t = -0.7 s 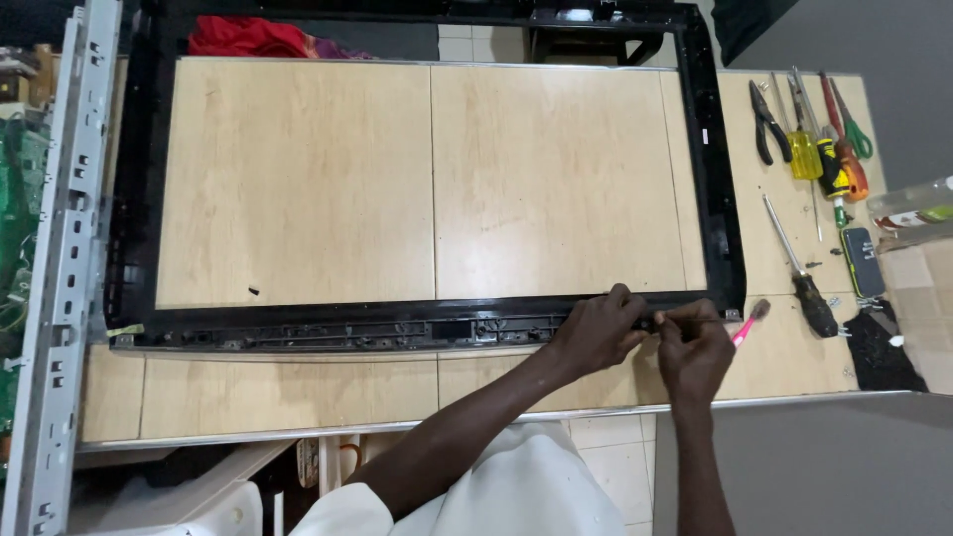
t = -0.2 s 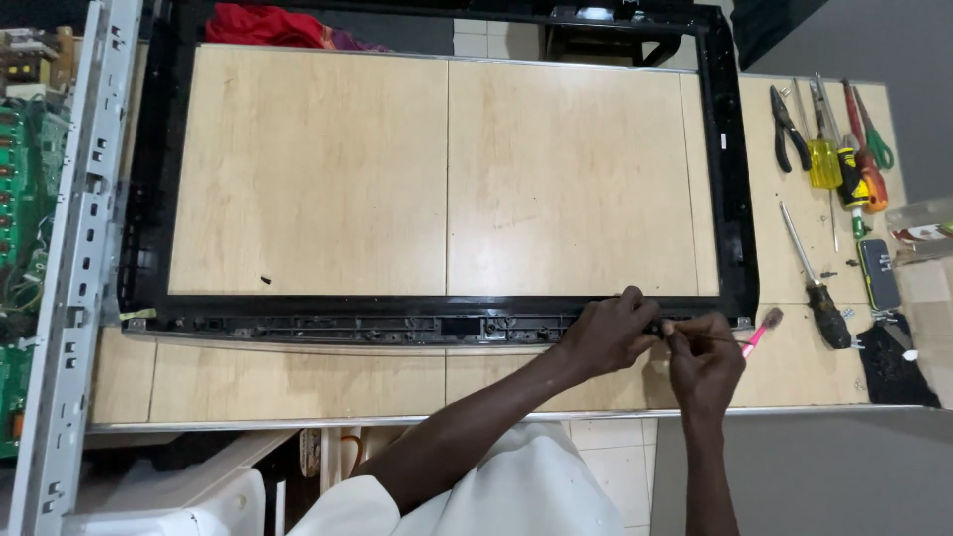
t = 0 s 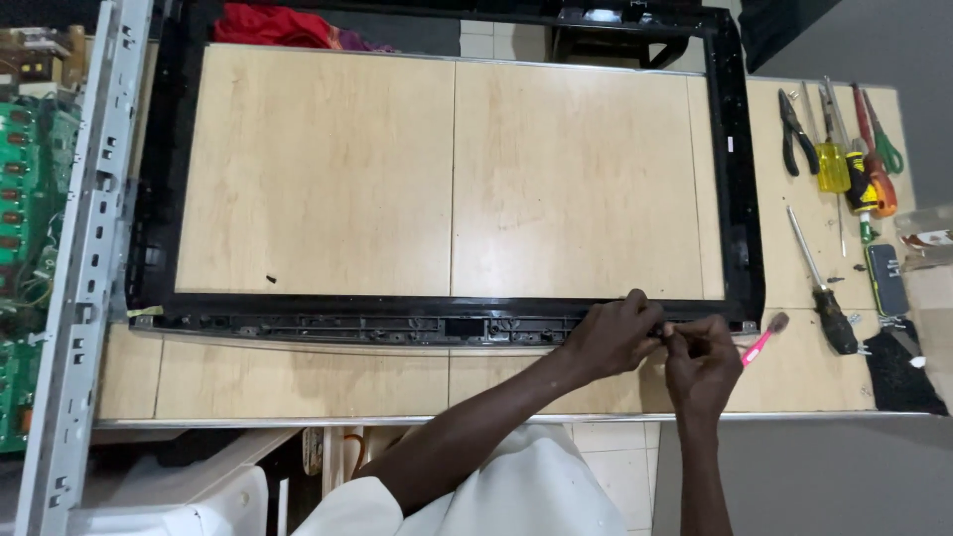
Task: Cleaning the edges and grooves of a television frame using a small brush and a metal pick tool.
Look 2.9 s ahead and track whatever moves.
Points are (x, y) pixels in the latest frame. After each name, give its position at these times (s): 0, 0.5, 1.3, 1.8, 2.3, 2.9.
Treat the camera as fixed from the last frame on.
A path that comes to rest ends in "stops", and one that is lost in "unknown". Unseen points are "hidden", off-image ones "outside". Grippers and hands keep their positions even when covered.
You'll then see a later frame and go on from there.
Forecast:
thin metal pick tool: (710, 337) (730, 338) (712, 334) (730, 334) (716, 328) (729, 324)

